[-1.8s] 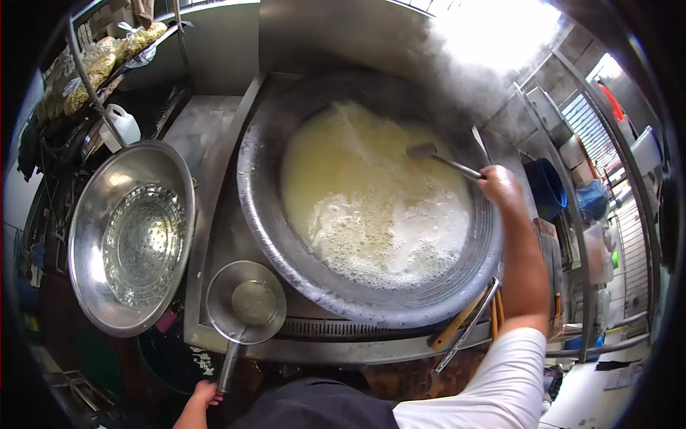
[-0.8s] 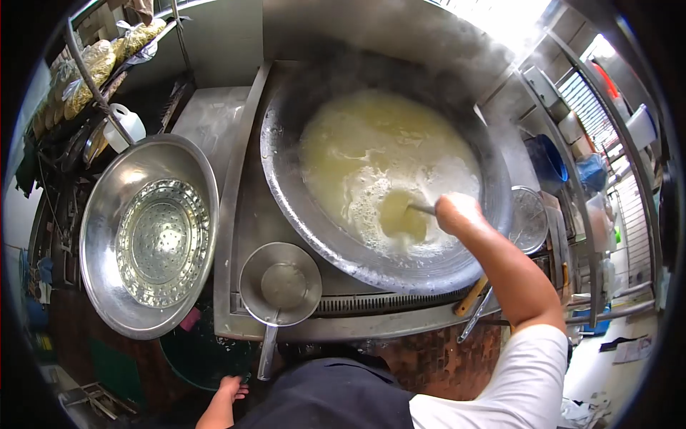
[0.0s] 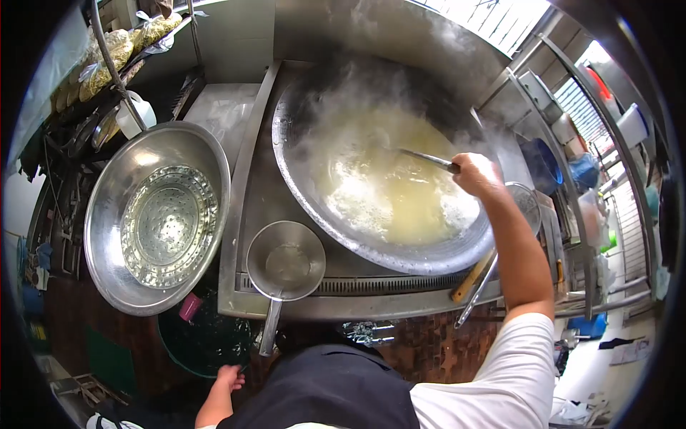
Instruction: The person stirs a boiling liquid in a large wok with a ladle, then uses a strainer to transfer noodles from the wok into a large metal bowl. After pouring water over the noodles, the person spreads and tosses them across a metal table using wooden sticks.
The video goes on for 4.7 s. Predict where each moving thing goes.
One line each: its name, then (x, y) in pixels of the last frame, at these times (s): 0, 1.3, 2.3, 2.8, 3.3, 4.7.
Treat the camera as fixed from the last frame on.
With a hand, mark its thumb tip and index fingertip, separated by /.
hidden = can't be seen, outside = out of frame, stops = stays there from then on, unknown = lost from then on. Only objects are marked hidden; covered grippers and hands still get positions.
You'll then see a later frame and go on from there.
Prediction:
long-handled metal spatula ladle: (424, 158) (410, 139) (379, 179) (392, 132) (407, 169) (445, 170)
left hand: (240, 366)/(241, 369) (258, 367)/(260, 369) (237, 363)/(239, 364) (258, 364)/(259, 366) (239, 356)/(242, 360) (246, 355)/(250, 357)
right hand: (460, 173)/(455, 168) (417, 145)/(416, 144) (416, 185)/(408, 180) (405, 144)/(406, 142) (475, 182)/(476, 169) (507, 180)/(504, 168)

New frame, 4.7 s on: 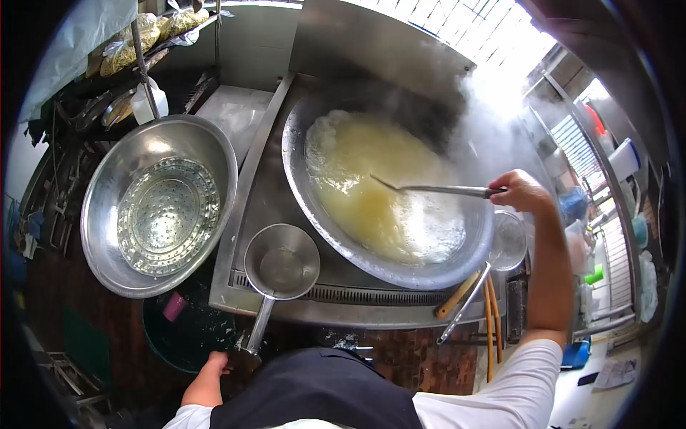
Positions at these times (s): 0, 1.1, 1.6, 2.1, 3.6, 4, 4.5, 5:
long-handled metal spatula ladle: (439, 190) (425, 170) (467, 214) (439, 244) (424, 226) (434, 217) (448, 203) (451, 246)
left hand: (229, 353)/(232, 356) (249, 352)/(249, 354) (225, 358)/(230, 361) (236, 341)/(232, 343) (233, 337)/(237, 340) (235, 355)/(235, 358) (225, 346)/(230, 350) (230, 346)/(235, 349)
right hand: (495, 201)/(493, 191) (431, 183)/(431, 184) (515, 231)/(516, 217) (473, 247)/(469, 239) (444, 240)/(442, 238) (425, 178)/(424, 178) (485, 224)/(484, 216) (474, 246)/(476, 245)

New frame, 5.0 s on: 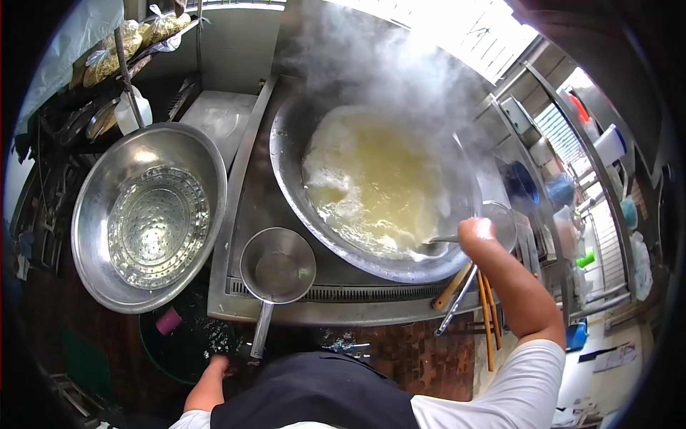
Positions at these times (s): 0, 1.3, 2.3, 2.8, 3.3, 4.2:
long-handled metal spatula ladle: (444, 239) (453, 226) (393, 155) (415, 174) (401, 233) (395, 162)
left hand: (231, 354)/(236, 356) (221, 345)/(227, 350) (241, 363)/(242, 365) (224, 363)/(227, 367) (224, 344)/(227, 345) (241, 373)/(241, 376)
right hand: (467, 238)/(468, 236) (514, 235)/(511, 219) (401, 165)/(400, 164) (462, 189)/(459, 176) (459, 236)/(454, 226) (407, 176)/(407, 171)

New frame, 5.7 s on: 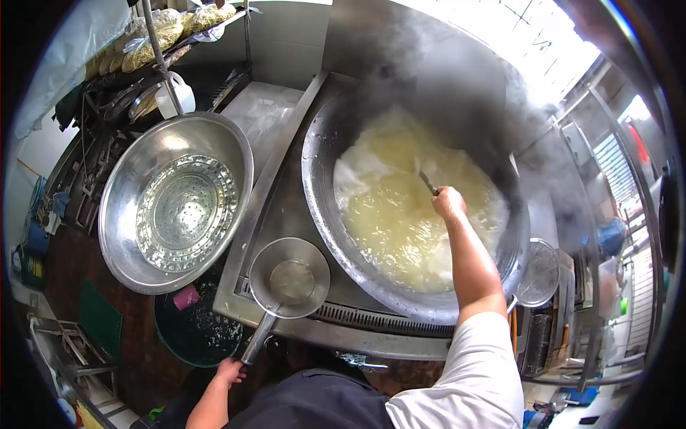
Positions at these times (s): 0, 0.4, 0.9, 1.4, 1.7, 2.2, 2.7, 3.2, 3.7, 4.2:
long-handled metal spatula ladle: (428, 182) (439, 215) (382, 208) (427, 167) (435, 178) (378, 226) (406, 166) (431, 171) (402, 244) (419, 198)
left hand: (243, 360)/(244, 363) (222, 359)/(224, 364) (233, 344)/(233, 347) (236, 368)/(237, 370) (236, 354)/(239, 358) (232, 338)/(236, 340) (230, 365)/(229, 367) (237, 362)/(239, 366) (230, 340)/(235, 341) (226, 370)/(226, 371)
right hand: (436, 199)/(437, 193) (493, 254)/(494, 239) (412, 226)/(409, 217) (429, 186)/(431, 186) (458, 204)/(459, 200) (444, 258)/(440, 246) (419, 182)/(418, 181) (451, 201)/(451, 196) (483, 246)/(478, 237) (439, 200)/(441, 202)

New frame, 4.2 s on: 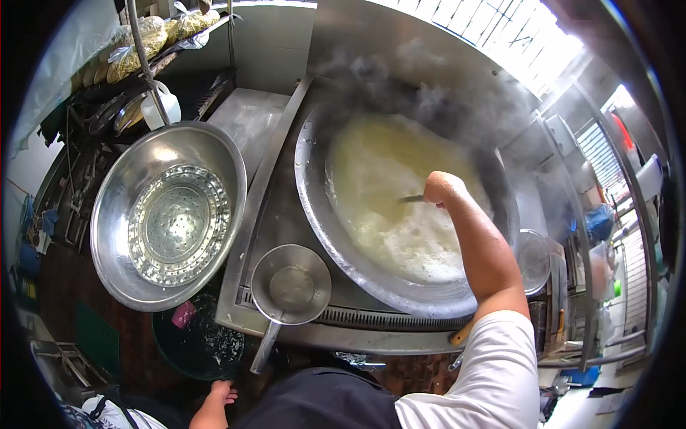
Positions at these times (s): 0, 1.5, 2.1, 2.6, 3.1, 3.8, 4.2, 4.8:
long-handled metal spatula ladle: (413, 198) (433, 264) (441, 188) (441, 259) (435, 254) (437, 198) (474, 257) (465, 269)
left hand: (232, 381)/(232, 383) (234, 365)/(237, 370) (249, 356)/(255, 358) (228, 373)/(230, 376) (246, 352)/(249, 354) (255, 371)/(251, 367) (235, 361)/(238, 365) (239, 363)/(241, 367)
right hand: (432, 199)/(435, 201) (465, 269)/(463, 263) (453, 183)/(462, 182) (460, 272)/(455, 268) (456, 271)/(454, 266) (450, 213)/(449, 211) (521, 279)/(523, 262) (484, 279)/(485, 274)

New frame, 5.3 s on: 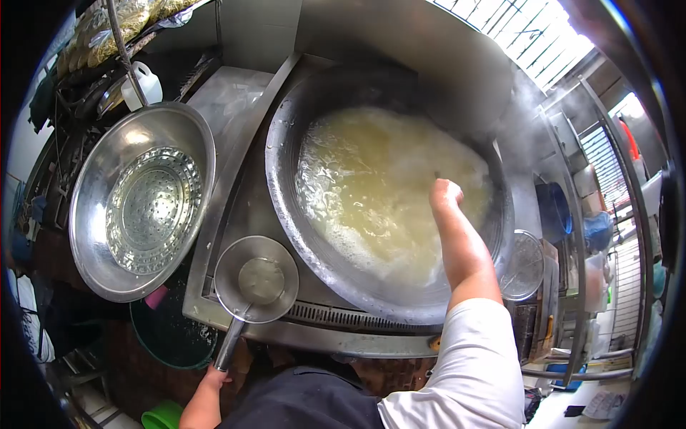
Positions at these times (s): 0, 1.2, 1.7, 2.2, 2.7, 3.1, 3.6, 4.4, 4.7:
long-handled metal spatula ladle: (437, 176) (443, 260) (429, 164) (462, 241) (445, 317) (427, 222) (425, 174) (322, 245) (286, 227)
left hand: (226, 365)/(225, 363) (213, 349)/(216, 352) (224, 359)/(225, 360) (207, 359)/(211, 362) (219, 336)/(222, 340) (207, 360)/(210, 364) (221, 360)/(221, 360) (202, 347)/(205, 349) (201, 362)/(202, 363)
right hand: (438, 194)/(438, 194) (473, 274)/(467, 266) (438, 181)/(438, 180) (498, 277)/(501, 260) (500, 344)/(499, 323) (455, 230)/(449, 225) (436, 194)/(436, 192) (420, 315)/(423, 281) (389, 288)/(388, 247)

